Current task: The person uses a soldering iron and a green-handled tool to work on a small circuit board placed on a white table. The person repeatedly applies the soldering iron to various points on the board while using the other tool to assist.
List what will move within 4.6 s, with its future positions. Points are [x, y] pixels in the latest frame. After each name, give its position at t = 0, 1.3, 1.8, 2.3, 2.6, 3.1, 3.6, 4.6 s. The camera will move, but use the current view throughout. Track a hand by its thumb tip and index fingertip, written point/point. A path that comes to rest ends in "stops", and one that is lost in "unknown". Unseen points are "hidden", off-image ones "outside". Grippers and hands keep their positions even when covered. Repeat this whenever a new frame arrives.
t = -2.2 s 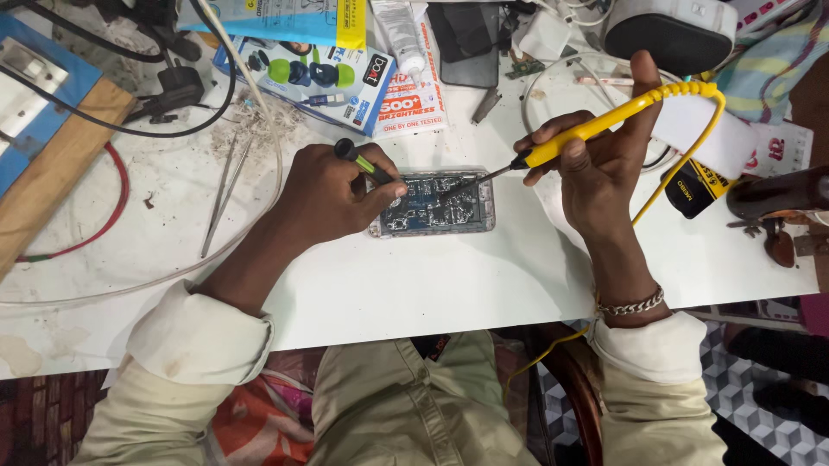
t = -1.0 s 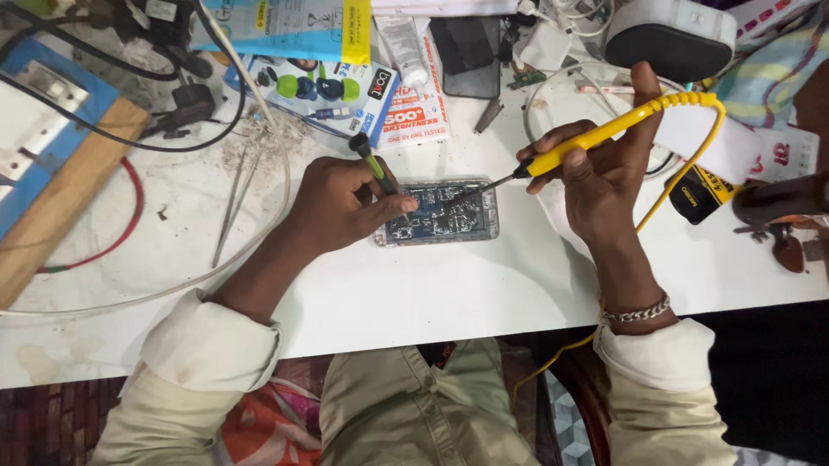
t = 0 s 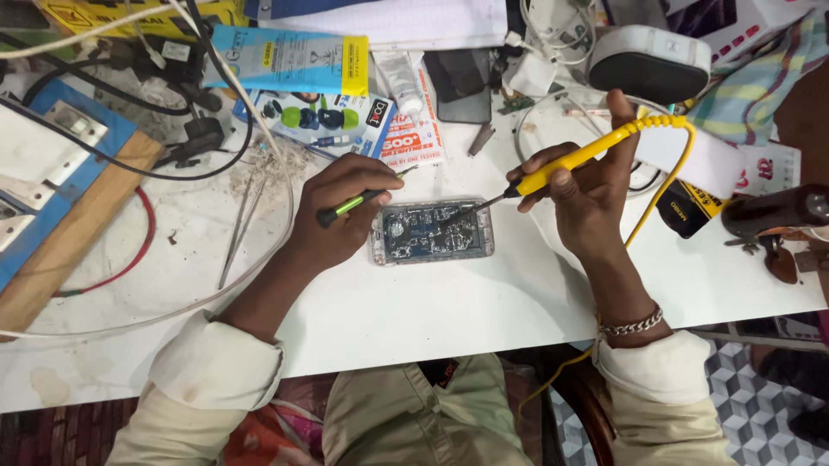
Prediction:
yellow soldering iron: [565, 164] [562, 162] [558, 164] [557, 164] [558, 163] [558, 164] [592, 151] [571, 155]
green and black screwdriver: [358, 202] [365, 182] [365, 186] [368, 187] [368, 187] [369, 186] [341, 161] [371, 190]
left hand: [387, 193]/[398, 183] [383, 192]/[386, 200] [379, 190]/[390, 188] [381, 194]/[392, 204] [382, 192]/[394, 203] [380, 192]/[394, 201] [320, 147]/[358, 165] [379, 189]/[387, 192]
right hand: [554, 167]/[615, 101] [554, 165]/[615, 100] [551, 170]/[613, 101] [551, 169]/[612, 102] [550, 166]/[612, 102] [553, 167]/[614, 101] [623, 130]/[646, 87] [564, 153]/[624, 91]

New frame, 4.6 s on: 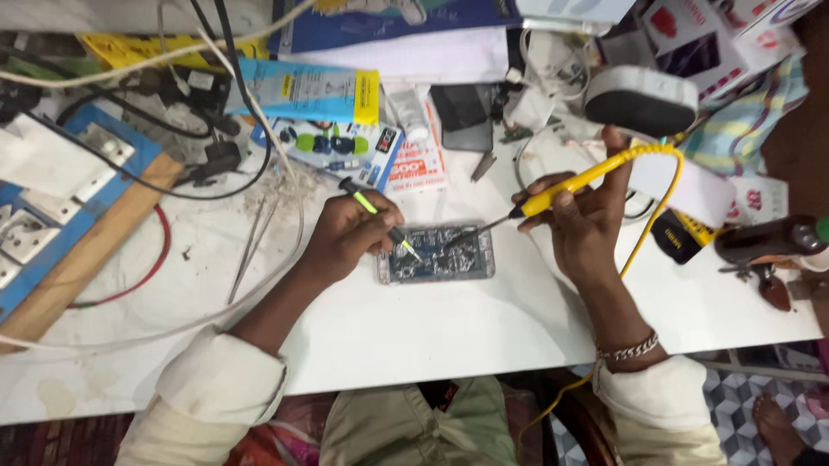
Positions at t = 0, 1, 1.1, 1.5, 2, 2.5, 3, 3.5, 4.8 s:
green and black screwdriver: [380, 219] [369, 204] [368, 203] [362, 197] [373, 198] [390, 216] [382, 204] [385, 210] [372, 191]
left hand: [386, 218]/[394, 221] [361, 190]/[379, 216] [354, 186]/[377, 217] [343, 187]/[373, 196] [359, 194]/[388, 197] [401, 226]/[406, 224] [394, 216]/[391, 219] [399, 220]/[397, 219] [362, 188]/[375, 186]

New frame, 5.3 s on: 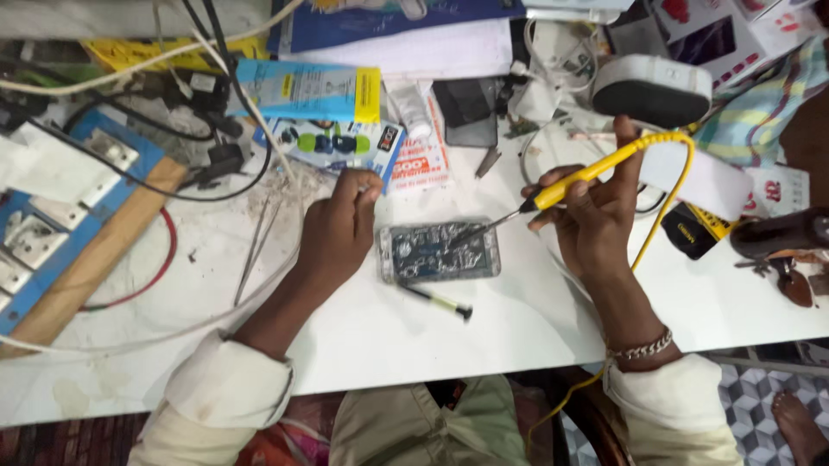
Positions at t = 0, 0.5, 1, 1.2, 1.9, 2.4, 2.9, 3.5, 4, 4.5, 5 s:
yellow soldering iron: [575, 181] [584, 179] [580, 178] [579, 179] [579, 177] [571, 180] [565, 180] [555, 186] [554, 188] [562, 187] [575, 184]
green and black screwdriver: [431, 299] hidden hidden hidden [381, 356] [387, 200] [387, 209] stops
left hand: [372, 192]/[374, 183] [436, 414]/[431, 401] [437, 401]/[399, 374] [429, 391]/[391, 369] [399, 378]/[383, 336] [390, 195]/[382, 179] [396, 209]/[383, 195] [397, 209]/[381, 194] [400, 208]/[383, 196] [400, 215]/[384, 201] [402, 216]/[389, 201]
right hand: [574, 176]/[623, 122] [581, 175]/[635, 122] [576, 176]/[631, 123] [578, 176]/[629, 123] [576, 174]/[628, 122] [567, 177]/[615, 128] [562, 178]/[611, 131] [549, 185]/[603, 136] [547, 190]/[599, 139] [555, 184]/[606, 141] [572, 175]/[628, 141]

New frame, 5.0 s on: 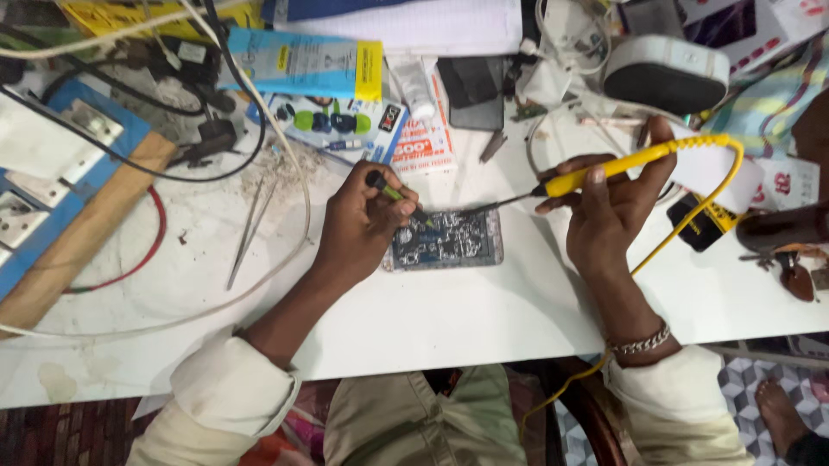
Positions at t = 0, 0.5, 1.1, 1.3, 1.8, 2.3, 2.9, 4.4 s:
green and black screwdriver: [399, 198] [375, 179] [393, 190] [391, 188] [393, 192] [391, 193] [384, 189] [392, 194]
left hand: [411, 202]/[397, 185] [371, 171]/[364, 162] [404, 193]/[387, 156] [402, 192]/[385, 155] [405, 195]/[388, 159] [405, 194]/[384, 160] [395, 187]/[377, 158] [405, 196]/[392, 168]
right hand: [596, 163]/[657, 127] [600, 158]/[654, 122] [602, 162]/[658, 124] [600, 169]/[662, 128] [600, 163]/[645, 124] [607, 158]/[642, 122] [623, 156]/[667, 123] [624, 157]/[650, 123]

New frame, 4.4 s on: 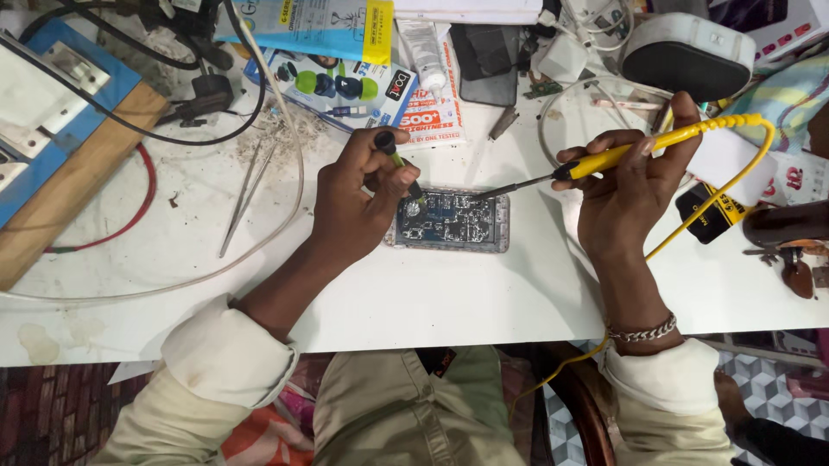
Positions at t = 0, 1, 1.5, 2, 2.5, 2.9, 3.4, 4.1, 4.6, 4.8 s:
green and black screwdriver: [400, 166] [402, 162] [411, 169] [410, 168] [415, 176] [415, 178] [410, 172] [393, 165] stops
left hand: [415, 169]/[401, 138] [409, 164]/[408, 136] [415, 174]/[417, 156] [415, 171]/[415, 159] [420, 181]/[420, 169] [423, 184]/[423, 174] [418, 177]/[418, 167] [406, 167]/[393, 174] [397, 159]/[376, 175] [398, 160]/[377, 177]

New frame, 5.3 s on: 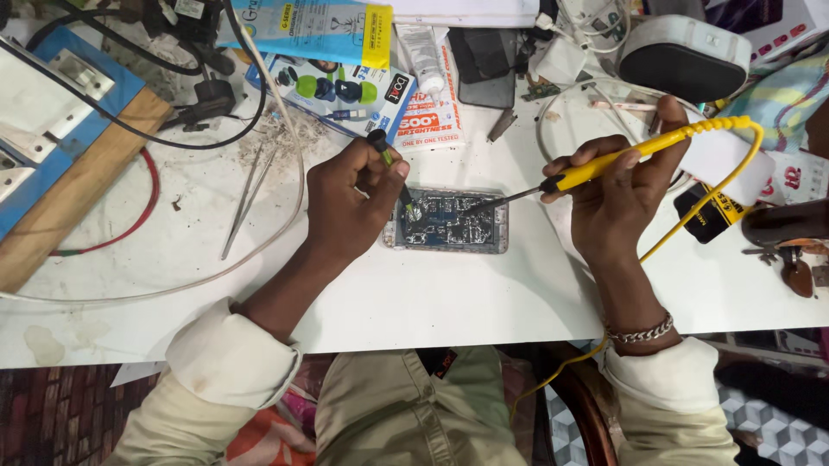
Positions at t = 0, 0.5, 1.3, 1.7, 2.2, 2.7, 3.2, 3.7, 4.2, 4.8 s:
yellow soldering iron: [605, 163] [593, 164] [593, 164] [596, 165] [595, 166] [610, 163] [617, 162] [617, 160] stops
right hand: [634, 148]/[662, 110] [619, 156]/[650, 109] [619, 157]/[654, 110] [621, 157]/[653, 111] [620, 160]/[651, 111] [644, 149]/[661, 109] [661, 145]/[662, 109] [657, 146]/[667, 108] [663, 144]/[677, 108] [657, 143]/[679, 109]

